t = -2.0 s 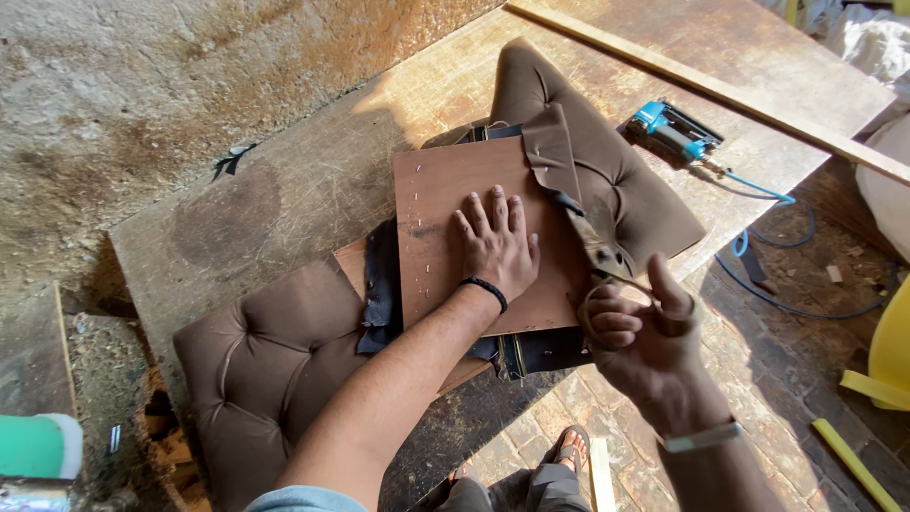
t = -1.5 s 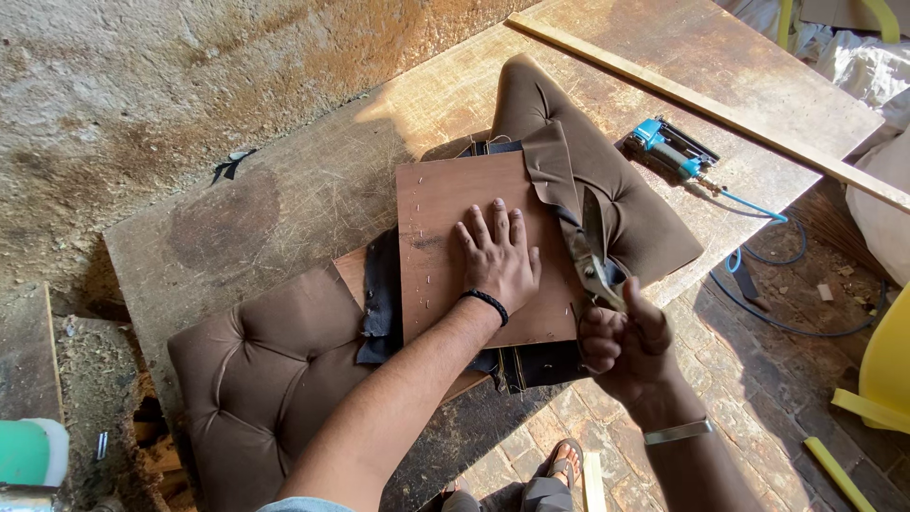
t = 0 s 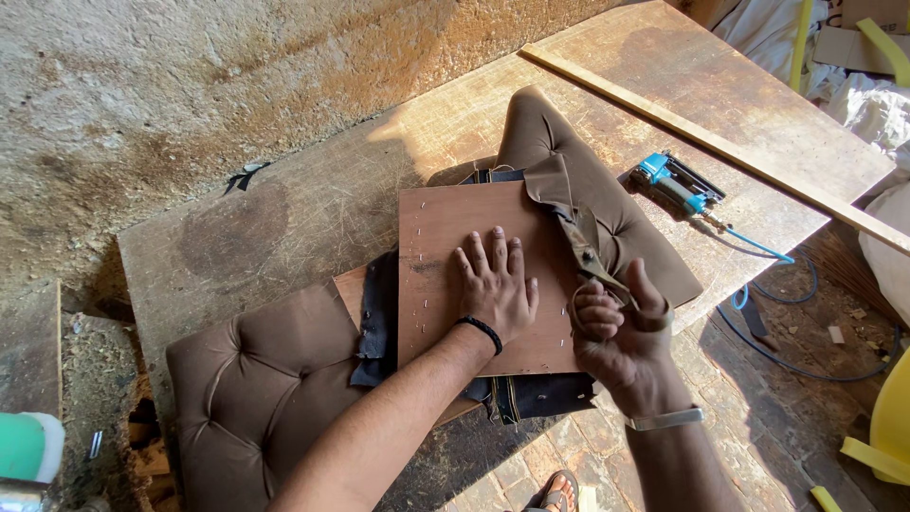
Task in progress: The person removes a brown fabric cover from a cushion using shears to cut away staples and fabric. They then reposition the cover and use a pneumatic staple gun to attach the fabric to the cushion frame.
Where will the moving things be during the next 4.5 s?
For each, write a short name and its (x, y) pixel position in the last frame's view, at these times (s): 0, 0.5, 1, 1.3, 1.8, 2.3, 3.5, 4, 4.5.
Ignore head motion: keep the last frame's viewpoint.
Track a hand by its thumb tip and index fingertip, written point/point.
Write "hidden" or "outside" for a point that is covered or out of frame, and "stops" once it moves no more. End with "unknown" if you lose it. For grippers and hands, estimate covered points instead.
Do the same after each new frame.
large metal shears: (593, 265) (578, 255) (590, 249) (583, 237) (544, 225) (576, 160) (620, 198) (595, 177) (646, 246)
square wooden board with yellow foam: (483, 277) (483, 277) (483, 277) (483, 277) (483, 277) (483, 277) (479, 267) (486, 259) (486, 259)
left hand: (529, 281)/(510, 238) (530, 277)/(511, 234) (529, 280)/(510, 236) (530, 274)/(512, 232) (531, 276)/(513, 230) (529, 274)/(511, 231) (503, 276)/(488, 236) (504, 275)/(488, 234) (511, 271)/(496, 235)
right hand: (609, 267)/(582, 288) (612, 255)/(586, 296) (575, 271)/(588, 304) (616, 230)/(587, 269) (557, 238)/(551, 279) (638, 166)/(605, 177) (608, 249)/(623, 238) (598, 221)/(614, 203) (674, 274)/(700, 304)

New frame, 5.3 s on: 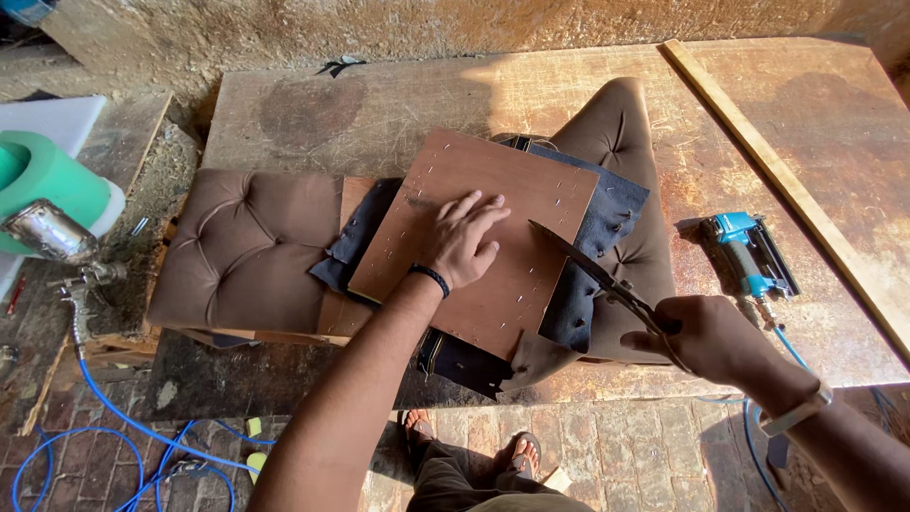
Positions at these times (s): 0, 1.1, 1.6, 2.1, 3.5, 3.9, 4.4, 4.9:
large metal shears: (619, 292) (704, 308) (680, 309) (680, 309) hidden hidden hidden hidden
brown fabric cover with gold stripe: (580, 292) (580, 292) (570, 303) (488, 355) (267, 331) outside (298, 254) (353, 267)
square wooden board with yellow foam: (476, 239) (476, 239) (476, 239) (457, 232) (443, 215) (430, 227) (418, 261) (418, 261)
left hand: (490, 246)/(502, 209) (482, 234)/(478, 210) (514, 361)/(499, 362) (441, 351)/(434, 350) (83, 374)/(63, 375) outside (194, 119)/(122, 102) (177, 51)/(143, 13)
right hand: (629, 338)/(675, 349) (689, 331)/(699, 349) (677, 283)/(682, 275) (497, 285)/(484, 238) (521, 172)/(517, 198) (492, 167)/(509, 201) (434, 396)/(422, 266) (476, 337)/(454, 292)

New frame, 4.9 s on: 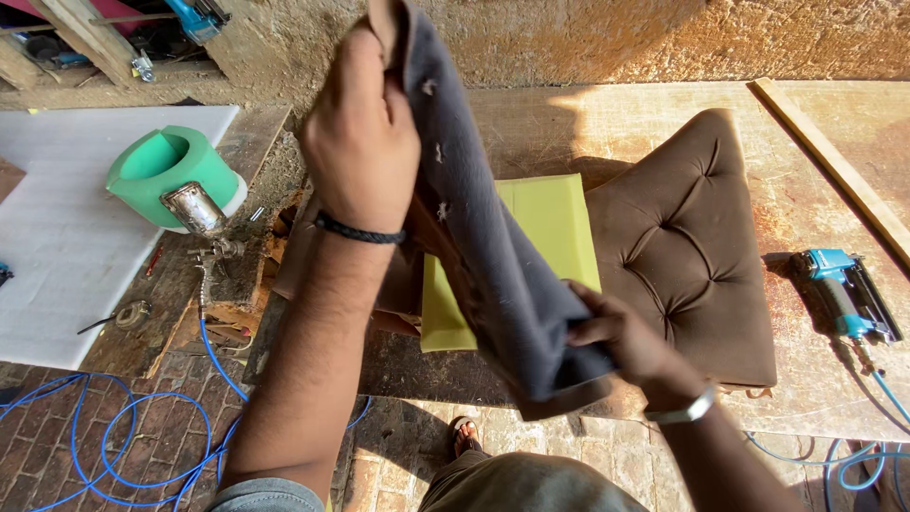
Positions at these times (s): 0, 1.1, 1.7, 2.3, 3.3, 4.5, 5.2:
brown fabric cover with gold stripe: (491, 249) (534, 248) (512, 267) (504, 276) (509, 272) (522, 282) (506, 310)
left hand: (383, 65)/(378, 36) (390, 242)/(386, 243) (427, 308)/(424, 310) (400, 298)/(397, 301) (407, 323)/(395, 316) (476, 195)/(461, 183) (462, 240)/(426, 241)
right hand: (570, 336)/(547, 295) (654, 252)/(658, 244) (619, 298)/(610, 285) (623, 258)/(612, 259) (607, 282)/(639, 252) (593, 184)/(605, 164) (577, 336)/(613, 303)

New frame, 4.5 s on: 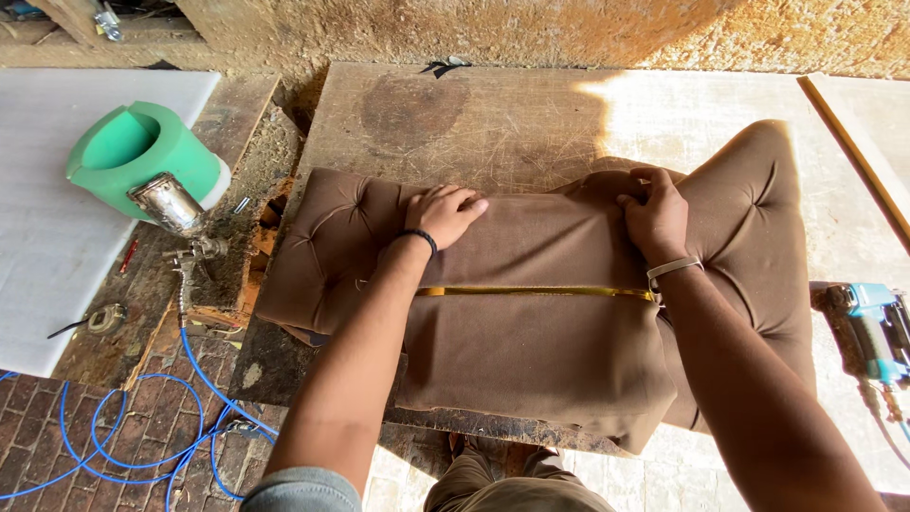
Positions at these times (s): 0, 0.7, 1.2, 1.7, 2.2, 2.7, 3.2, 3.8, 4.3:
brown fabric cover with gold stripe: (533, 299) (518, 340) (485, 314) (512, 293) (500, 279) (490, 280) (485, 281) stops
left hand: (490, 204)/(471, 185) (473, 262)/(431, 256) (407, 265)/(394, 289) (423, 293)/(399, 279) (497, 372)/(495, 394) (485, 349)/(480, 361) (480, 355)/(479, 361) (503, 356)/(489, 363) (513, 347)/(507, 350)
right hand: (622, 197)/(638, 175) (598, 383)/(641, 346) (574, 307)/(602, 271) (573, 279)/(602, 239) (504, 214)/(529, 181) (491, 214)/(520, 192) (489, 214)/(517, 195) (486, 213)/(514, 189) (480, 210)/(515, 176)

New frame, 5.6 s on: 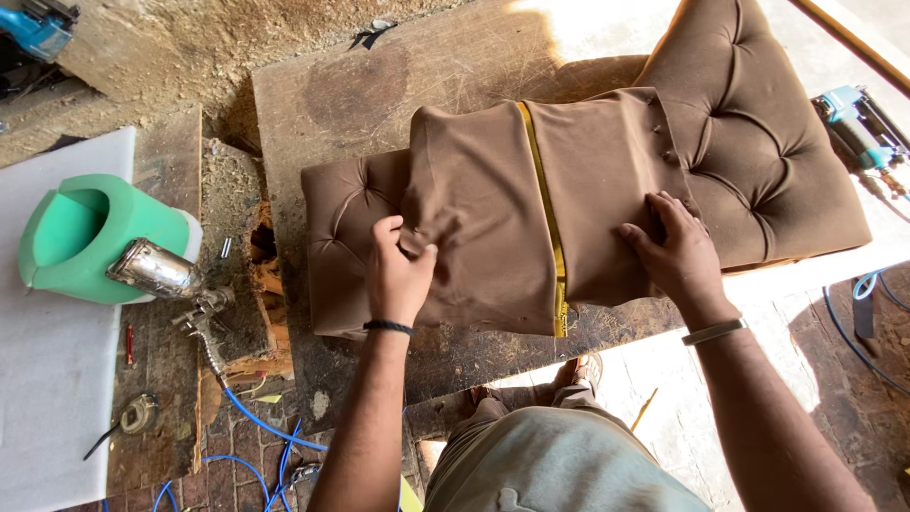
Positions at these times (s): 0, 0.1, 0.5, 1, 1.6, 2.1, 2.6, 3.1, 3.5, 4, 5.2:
brown fabric cover with gold stripe: (543, 206) (541, 205) (538, 206) (528, 215) (528, 219) (533, 216) (533, 216) (530, 218) (532, 209) (539, 185) (534, 201)
left hand: (426, 247)/(399, 222) (431, 241)/(403, 218) (448, 232)/(444, 206) (504, 168)/(489, 130) (475, 167)/(451, 127) (422, 160)/(396, 153) (418, 133)/(385, 111) (424, 141)/(392, 123) (425, 237)/(411, 236) (410, 193)/(422, 202) (410, 232)/(397, 242)
right hand: (621, 230)/(651, 195) (627, 230)/(653, 195) (621, 232)/(646, 196) (591, 228)/(600, 173) (505, 128)/(514, 106) (634, 132)/(648, 118) (630, 93)/(647, 69) (629, 108)/(641, 84) (649, 196)/(656, 199) (692, 149)/(673, 152) (662, 219)/(665, 198)

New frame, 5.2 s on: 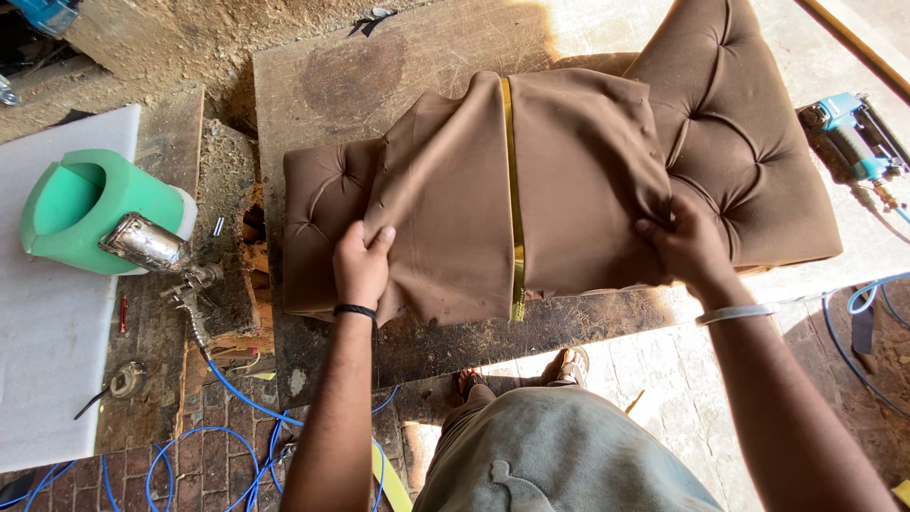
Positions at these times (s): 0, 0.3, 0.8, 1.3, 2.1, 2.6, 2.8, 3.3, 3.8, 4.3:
brown fabric cover with gold stripe: (515, 196) (518, 199) (516, 201) (515, 213) (514, 203) (515, 207) (511, 204) (493, 195) (487, 103) (492, 73)
brown tufted cushion frame: (564, 188) (564, 188) (564, 188) (564, 188) (564, 188) (564, 188) (564, 188) (566, 200) (548, 107) (540, 66)
left hand: (390, 222)/(378, 231) (393, 227)/(380, 239) (396, 108)/(369, 100) (448, 118)/(439, 79) (599, 205)/(588, 156) (599, 219)/(596, 175) (595, 262)/(595, 196) (516, 305)/(527, 230) (505, 199)/(511, 122) (448, 98)/(405, 63)
right hand: (642, 220)/(647, 200) (646, 220)/(652, 207) (644, 89)/(651, 81) (632, 120)/(664, 93) (664, 297)/(632, 324) (610, 299)/(600, 310) (610, 309)/(597, 315) (582, 304)/(578, 307) (571, 186)/(570, 190) (520, 100)/(577, 46)

